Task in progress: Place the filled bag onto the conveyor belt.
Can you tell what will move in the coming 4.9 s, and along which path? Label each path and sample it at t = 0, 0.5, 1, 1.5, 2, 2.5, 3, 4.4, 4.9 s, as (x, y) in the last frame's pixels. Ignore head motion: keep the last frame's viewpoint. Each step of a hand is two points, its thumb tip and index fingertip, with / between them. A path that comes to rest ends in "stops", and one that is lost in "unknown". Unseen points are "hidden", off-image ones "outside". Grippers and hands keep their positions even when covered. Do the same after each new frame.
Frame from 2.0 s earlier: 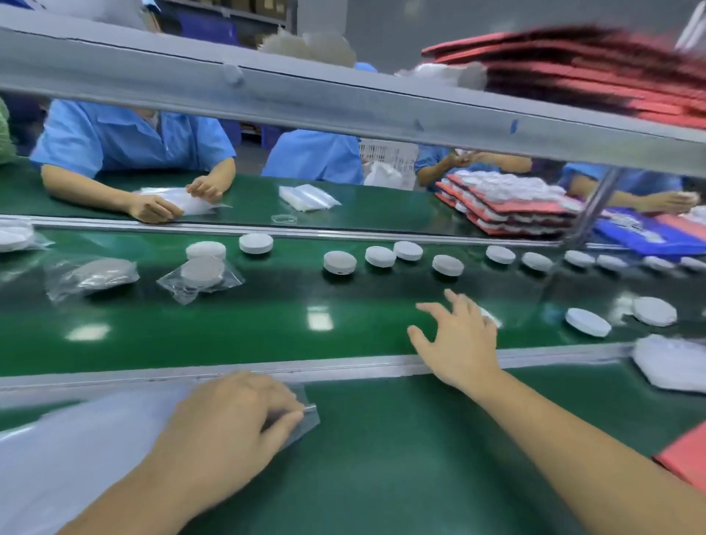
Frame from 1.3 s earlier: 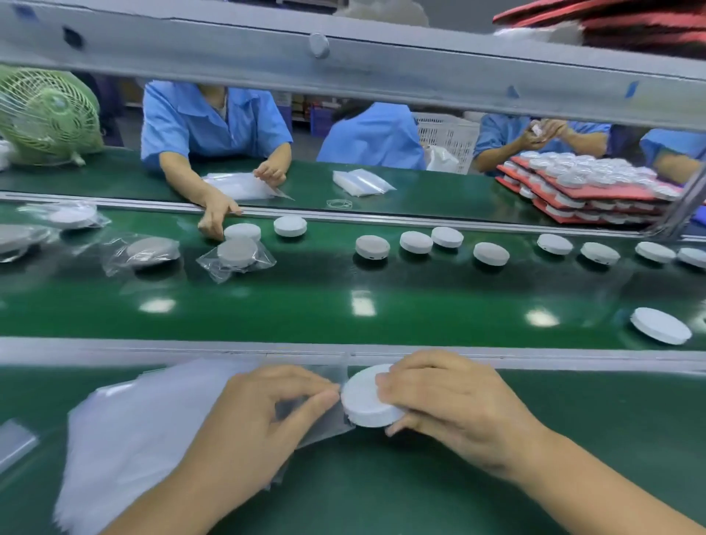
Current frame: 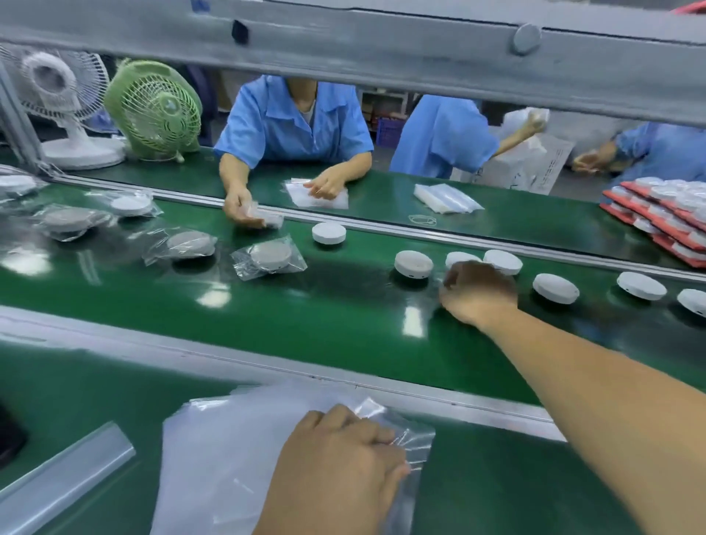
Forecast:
white round disc: (444, 297) (315, 278) (150, 253) stops
white round disc: (414, 264) (402, 277) (540, 500) outside (519, 525) (460, 290) (232, 268) stops
white round disc: outside outside outside outside outside outside (627, 400) (300, 285) (300, 285)
white round disc: outside outside outside outside outside outside outside outside (661, 386)
clear plastic bag: (423, 295) (310, 276) (145, 249) stops
clear plastic bag: (403, 447) (391, 449) (445, 502) (455, 511) (488, 500) (450, 290) (229, 272) stops
clear plastic bag: hidden hidden hidden hidden hidden (424, 470) (441, 509) (297, 294) (297, 294)
clear plastic bag: hidden hidden hidden hidden hidden hidden hidden (426, 484) (484, 520)
left hand: (416, 512)/(410, 496) (391, 452)/(388, 452) (437, 489)/(430, 489) (467, 505)/(476, 459) (466, 471)/(482, 450) (429, 520)/(422, 525) (433, 501)/(430, 505) outside/(409, 528) (436, 476)/(440, 476)
right hand: (444, 287)/(452, 294) (411, 293)/(407, 290) (520, 491)/(514, 461) (496, 488)/(469, 477) outside/(466, 471) (455, 293)/(435, 287) (599, 391)/(599, 364) (431, 315)/(422, 305) (634, 377)/(632, 374)

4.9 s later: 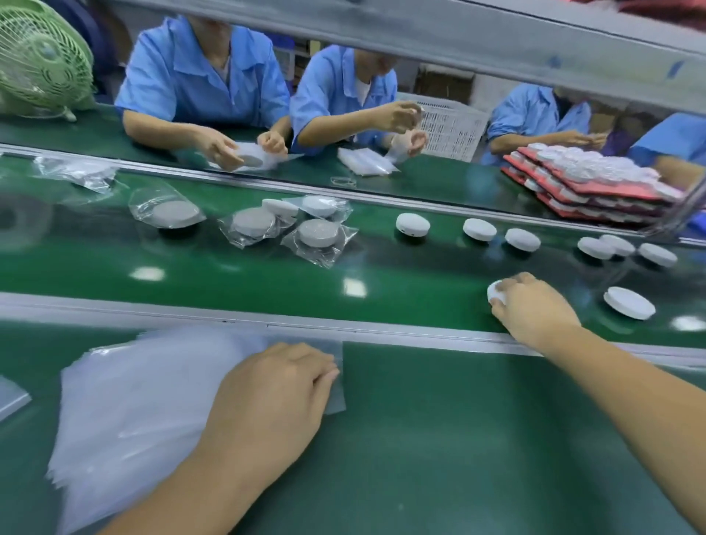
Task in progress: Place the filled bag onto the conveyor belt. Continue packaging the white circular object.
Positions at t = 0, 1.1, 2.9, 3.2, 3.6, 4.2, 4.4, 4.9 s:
white round disc: (499, 292) (312, 273) (256, 227) stops
white round disc: (629, 302) (629, 302) (462, 274) (329, 373) (331, 357) (301, 200) stops
clear plastic bag: (328, 375) (316, 285) (252, 233) stops
clear plastic bag: hidden hidden (281, 376) (287, 376) (334, 360) (308, 212) stops
clear plastic bag: hidden hidden hidden hidden hidden (261, 348) (275, 349) (272, 333)
left hand: (329, 381)/(333, 380) (285, 335)/(291, 317) (301, 376)/(300, 372) (300, 353)/(309, 353) (332, 344)/(323, 326) (287, 377)/(289, 382) (289, 371)/(291, 377) (283, 363)/(286, 368)
right hand: (499, 298)/(500, 297) (332, 275)/(329, 274) (468, 278)/(459, 263) (359, 375)/(339, 362) (329, 401)/(326, 347) (322, 276)/(316, 272) (334, 317)/(331, 321) (357, 278)/(353, 276)

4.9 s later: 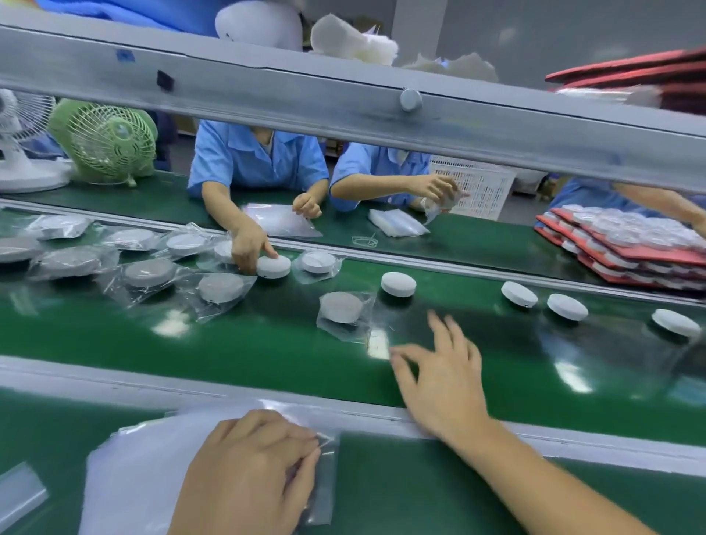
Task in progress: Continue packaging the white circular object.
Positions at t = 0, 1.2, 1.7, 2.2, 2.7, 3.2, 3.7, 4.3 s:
white round disc: (398, 283) (330, 503) (383, 306) (342, 343) stops
clear plastic bag: (320, 472) (323, 519) (368, 306) (334, 342) stops
left hand: (315, 465)/(319, 469) (377, 494)/(367, 439) (309, 463)/(308, 445) (316, 476)/(313, 471) (316, 463)/(312, 474) (320, 469)/(318, 463) (317, 464)/(319, 465) (311, 494)/(320, 496)
right hand: (394, 357)/(389, 352) (365, 479)/(364, 454) (384, 314)/(370, 308) (334, 468)/(338, 429) (347, 449)/(356, 439) (348, 454)/(355, 451) (358, 464)/(350, 441) (363, 462)/(356, 454)

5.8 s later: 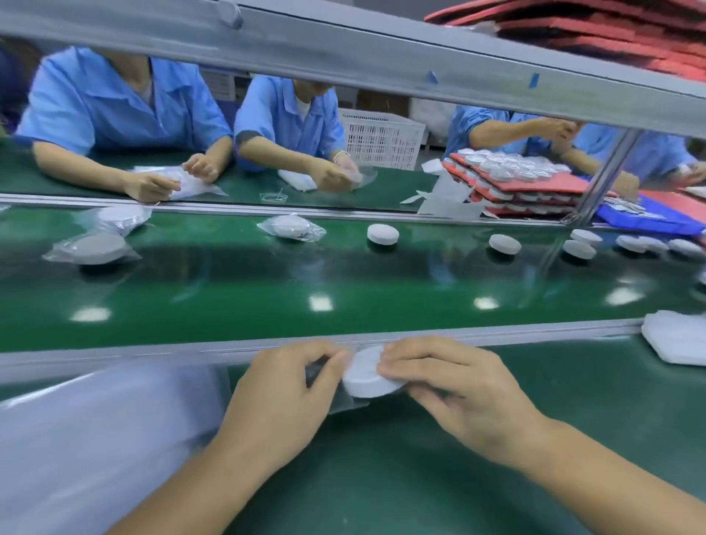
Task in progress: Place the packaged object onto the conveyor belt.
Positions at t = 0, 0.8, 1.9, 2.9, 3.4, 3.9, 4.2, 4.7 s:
white round disc: (373, 372) (281, 240) outside stops
clear plastic bag: (336, 386) (275, 244) outside stops
left hand: (349, 352)/(356, 357) (231, 440)/(223, 422) (232, 400)/(227, 408) (238, 412)/(238, 410) (241, 407)/(244, 400) (240, 409)/(242, 404) (242, 411)/(242, 407) (242, 406)/(246, 401)
right hand: (400, 378)/(385, 364) (307, 256)/(306, 259) (299, 340)/(292, 358) (296, 351)/(294, 366) stops

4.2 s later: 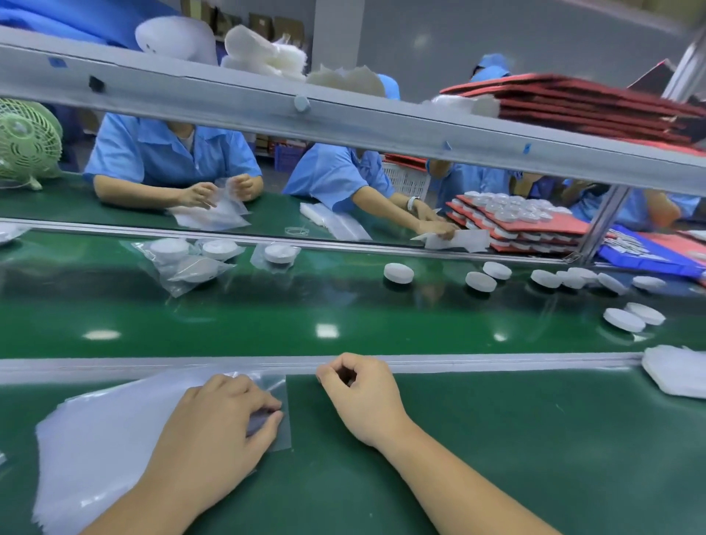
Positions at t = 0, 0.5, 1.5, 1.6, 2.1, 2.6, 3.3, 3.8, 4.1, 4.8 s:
white round disc: (623, 320) (623, 320) (623, 320) (623, 320) (623, 320) (623, 320) (530, 309) (358, 335) (314, 347) (301, 319)
clear plastic bag: (271, 413) (266, 418) (263, 424) (261, 421) (289, 418) (321, 416) (380, 359) (318, 369) (285, 374) (300, 320)
left hand: (279, 415)/(278, 413) (281, 410)/(282, 407) (282, 412)/(284, 407) (280, 410)/(281, 407) (285, 410)/(278, 420) (310, 388)/(299, 401) (358, 369)/(350, 372) (305, 373)/(306, 376) (289, 364)/(294, 362) (279, 366)/(275, 339)
right hand: (322, 368)/(322, 384) (323, 367)/(323, 383) (320, 370)/(319, 385) (318, 369)/(318, 385) (321, 372)/(327, 386) (317, 376)/(318, 392) (520, 327)/(517, 323) (377, 357)/(356, 358) (347, 390)/(340, 376) (322, 329)/(318, 322)

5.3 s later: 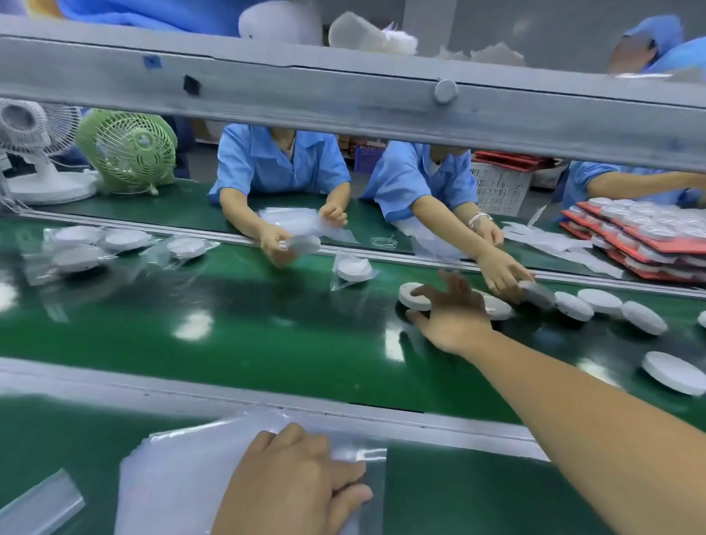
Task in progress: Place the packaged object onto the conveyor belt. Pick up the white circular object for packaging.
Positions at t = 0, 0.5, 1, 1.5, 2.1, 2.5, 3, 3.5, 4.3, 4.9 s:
white round disc: (467, 394) (472, 333) stops
white round disc: (415, 295) (414, 387) outside (491, 327) (470, 344) stops
white round disc: (674, 372) (674, 372) (674, 372) (674, 372) (564, 360) outside (471, 446) (450, 351) stops
clear plastic bag: (462, 392) (472, 335) stops
clear plastic bag: (362, 480) (350, 489) outside (503, 347) (473, 350) stops
clear plastic bag: hidden hidden hidden (366, 507) (363, 509) outside (459, 423) (455, 360) stops
clear plastic bag: hidden hidden hidden hidden hidden hidden hidden (350, 481) (355, 496) (380, 506)
left hand: (372, 496)/(355, 500) (340, 438)/(342, 454) (396, 465)/(414, 445) outside/(370, 525) (361, 480)/(362, 490) outside/(421, 462) (363, 445)/(362, 413) (351, 489)/(345, 490) (364, 469)/(359, 474) (392, 484)/(393, 482)
right hand: (412, 310)/(416, 301) (431, 392)/(425, 367) outside/(389, 477) (482, 324)/(462, 319) (556, 369)/(556, 347) (421, 491)/(422, 453) (449, 377)/(448, 369) (395, 380)/(390, 363) (398, 473)/(381, 454) (383, 487)/(380, 436)

